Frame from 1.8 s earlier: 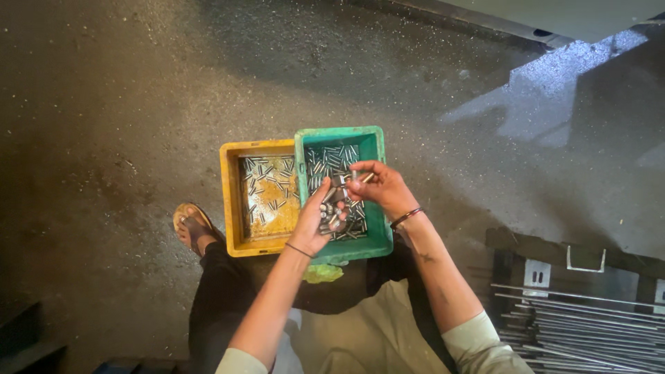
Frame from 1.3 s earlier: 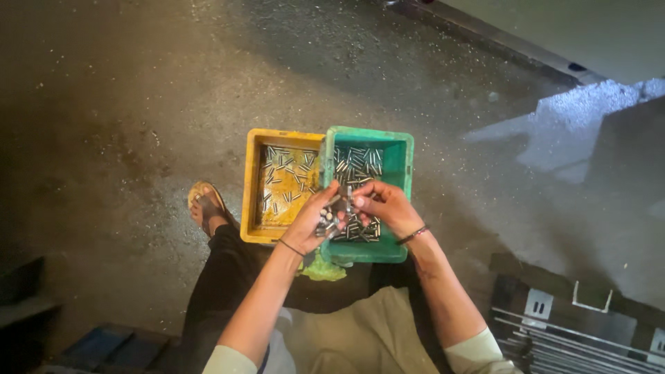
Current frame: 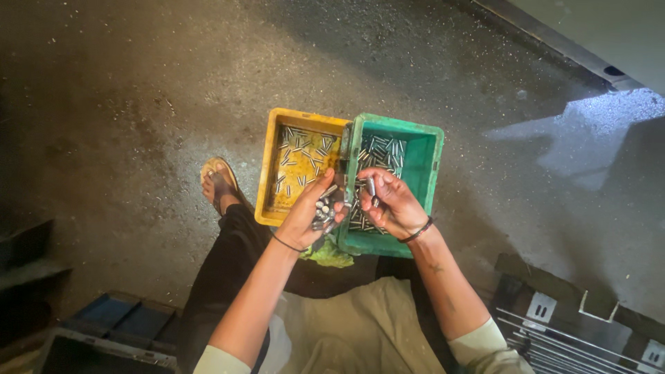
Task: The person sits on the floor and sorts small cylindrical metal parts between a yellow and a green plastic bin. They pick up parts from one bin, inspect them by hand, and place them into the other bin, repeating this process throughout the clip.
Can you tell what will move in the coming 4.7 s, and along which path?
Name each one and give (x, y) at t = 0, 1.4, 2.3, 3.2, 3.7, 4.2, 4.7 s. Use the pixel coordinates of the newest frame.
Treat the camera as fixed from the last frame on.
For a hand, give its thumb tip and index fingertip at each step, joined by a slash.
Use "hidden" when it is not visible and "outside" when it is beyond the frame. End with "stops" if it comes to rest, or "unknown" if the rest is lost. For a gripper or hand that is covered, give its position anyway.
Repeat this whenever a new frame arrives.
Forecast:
handful of small metal pins: (323, 212) (337, 208) (327, 209) (330, 211) (318, 200) (323, 204) (325, 208)
small flat metal gauge: (342, 184) (353, 181) (343, 184) (346, 188) (325, 171) (337, 184) (343, 188)
single steel pin: (371, 187) (490, 169) hidden hidden hidden hidden hidden
small bunch of steel pins: hidden hidden (355, 182) (357, 192) (350, 208) (347, 189) (352, 192)
left hand: (329, 172)/(341, 185) (340, 169)/(352, 187) (328, 169)/(343, 182) (330, 170)/(347, 185) (307, 160)/(322, 172) (319, 165)/(337, 187) (327, 169)/(349, 186)
right hand: (381, 179)/(362, 177) (491, 171)/(495, 163) (362, 189)/(360, 176) (369, 187)/(358, 186) (333, 217)/(331, 207) (355, 190)/(347, 180) (358, 188)/(351, 183)

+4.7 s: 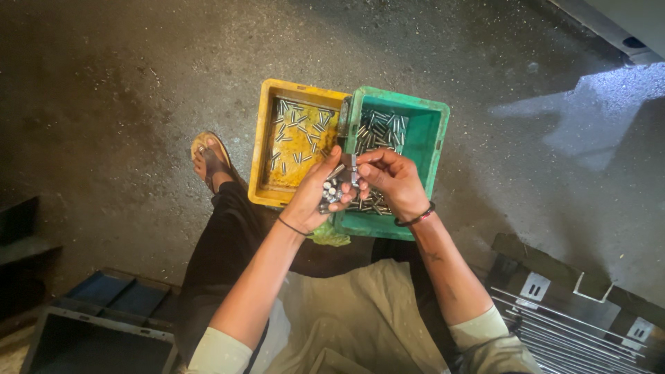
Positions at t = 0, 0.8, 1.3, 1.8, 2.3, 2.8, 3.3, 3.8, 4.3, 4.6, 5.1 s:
handful of small metal pins: (331, 190) (325, 183) (323, 181) (330, 189) (325, 184) (317, 177) (329, 186) (330, 188) (308, 174) (307, 171) (330, 187)
small flat metal gauge: (350, 168) (336, 150) (333, 149) (347, 167) (338, 157) (320, 144) (343, 164) (346, 166) (299, 138) (301, 146) (343, 165)
small bunch of steel pins: (359, 172) (357, 183) (366, 171) (365, 177) (378, 177) (362, 180) (365, 175) (364, 178) (345, 189) (347, 185) (360, 177)
left hand: (333, 149)/(356, 167) (317, 141)/(338, 156) (315, 140)/(332, 152) (332, 149)/(351, 168) (320, 144)/(336, 164) (302, 138)/(320, 150) (326, 148)/(348, 166) (329, 149)/(350, 165) (279, 140)/(309, 156) (276, 142)/(307, 151) (325, 147)/(352, 161)
right hand: (366, 169)/(359, 163) (340, 193)/(341, 175) (376, 157)/(373, 156) (368, 167)/(360, 164) (382, 155)/(373, 168) (341, 181)/(350, 173) (368, 161)/(356, 158) (365, 159)/(353, 165) (318, 199)/(332, 182) (332, 189)/(332, 179) (362, 160)/(353, 157)

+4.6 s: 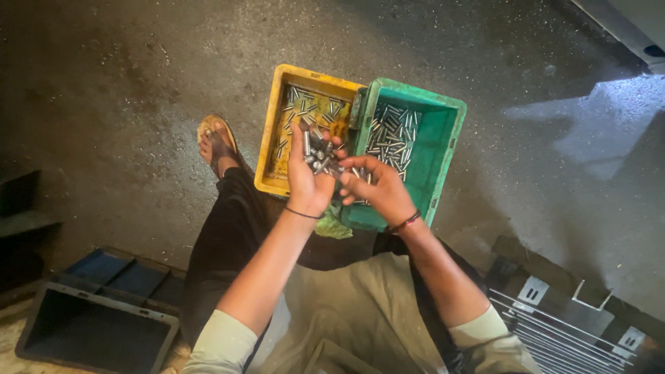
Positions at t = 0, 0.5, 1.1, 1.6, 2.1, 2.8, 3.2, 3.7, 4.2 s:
handful of small metal pins: (320, 159) (343, 176) (345, 178) (335, 165) (334, 165) (340, 170) (324, 163) (319, 161) (340, 174)
small flat metal gauge: (315, 133) (358, 154) (360, 157) (343, 139) (342, 138) (355, 157) (328, 138) (325, 135) (354, 157)
small bunch of steel pins: (359, 175) (373, 167) hidden hidden (366, 169) (367, 182) (367, 188) (367, 176) (373, 172)
left hand: (290, 127)/(321, 138) (341, 135)/(366, 151) (345, 136)/(365, 155) (324, 127)/(341, 142) (322, 128)/(339, 141) (342, 133)/(364, 154) (308, 126)/(329, 149) (307, 122)/(323, 133) (340, 134)/(359, 155)
right hand: (344, 178)/(344, 168) (377, 151)/(367, 147) (368, 154)/(363, 153) (370, 154)/(368, 161) (375, 156)/(375, 153) (368, 159)/(362, 154) (369, 159)/(363, 169) (367, 160)/(353, 151) (373, 159)/(367, 154)

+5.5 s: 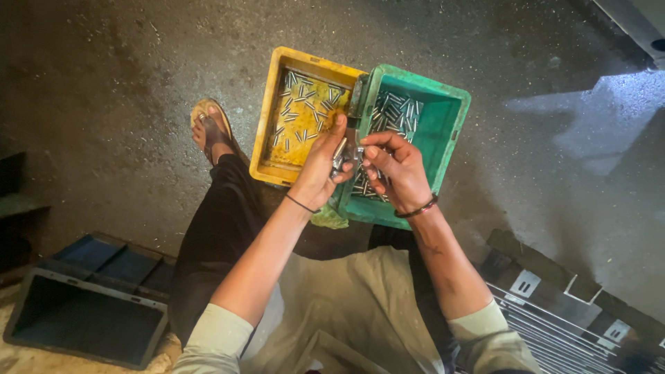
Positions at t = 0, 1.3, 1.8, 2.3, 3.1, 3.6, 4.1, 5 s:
handful of small metal pins: (339, 161) (327, 153) (328, 155) (332, 163) (316, 147) (323, 153) (338, 160) (333, 140)
small flat metal gauge: (352, 143) (333, 124) (336, 126) (348, 142) (316, 118) (326, 128) (352, 144) hidden
small bunch of steel pins: (372, 164) (362, 165) (368, 159) (363, 149) hidden hidden hidden hidden
left hand: (338, 117)/(354, 143) (312, 112)/(332, 122) (317, 112)/(333, 131) (335, 116)/(351, 138) (293, 108)/(314, 123) (305, 109)/(323, 127) (336, 117)/(358, 139) (313, 106)/(348, 116)
right hand: (374, 149)/(368, 142) (335, 174)/(339, 153) (372, 136)/(366, 142) (371, 144)/(362, 138) (364, 139)/(355, 135) (363, 146)/(350, 141) (364, 145)/(357, 139) (367, 144)/(358, 129)

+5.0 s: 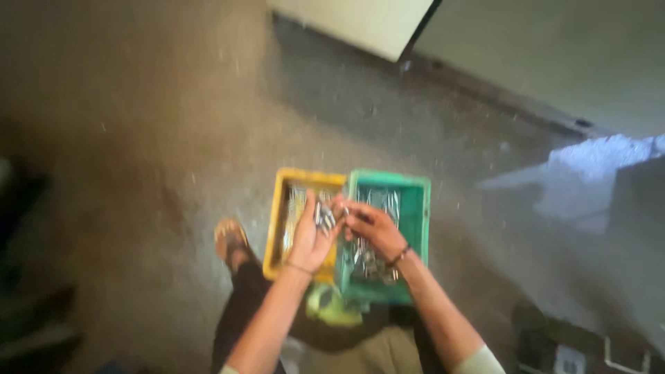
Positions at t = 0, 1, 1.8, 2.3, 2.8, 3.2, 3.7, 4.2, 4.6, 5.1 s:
handful of small metal pins: (324, 218) (337, 213) (340, 212) (342, 214) (337, 212) (332, 207) (331, 208) (334, 205) stops
left hand: (308, 194)/(335, 200) (332, 184)/(348, 201) (338, 184)/(353, 197) (342, 188)/(359, 202) (334, 183)/(348, 196) (325, 181)/(341, 194) (323, 182)/(337, 192) (326, 181)/(351, 189) (330, 183)/(357, 192) (333, 184)/(348, 194)
right hand: (350, 219)/(343, 209) (365, 206)/(356, 203) (367, 203)/(358, 200) (361, 206)/(355, 203) (372, 204)/(364, 204) (377, 199)/(364, 190) (380, 197)/(369, 188) (356, 203)/(351, 205) (346, 215)/(345, 213) (360, 205)/(353, 197)

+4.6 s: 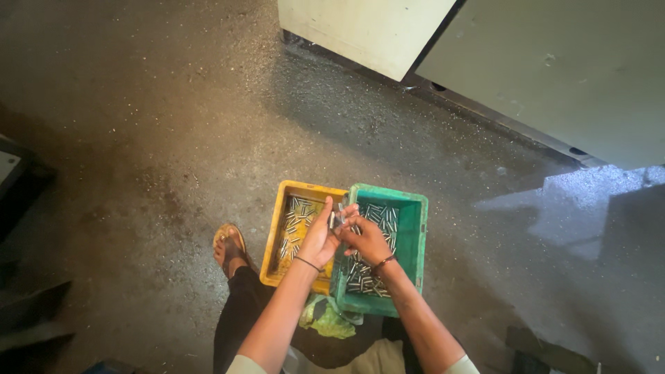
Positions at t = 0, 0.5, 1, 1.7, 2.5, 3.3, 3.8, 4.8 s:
left hand: (326, 199)/(352, 207) (329, 199)/(343, 209) (334, 201)/(344, 213) (324, 196)/(347, 205) (337, 200)/(351, 212) (342, 203)/(355, 215) (325, 196)/(348, 205) (334, 201)/(345, 221)
right hand: (342, 229)/(341, 228) (354, 218)/(347, 211) (353, 225)/(347, 217) (351, 222)/(353, 218) (358, 216)/(358, 211) (355, 221)/(351, 214) (353, 222)/(351, 223) (359, 220)/(351, 216)

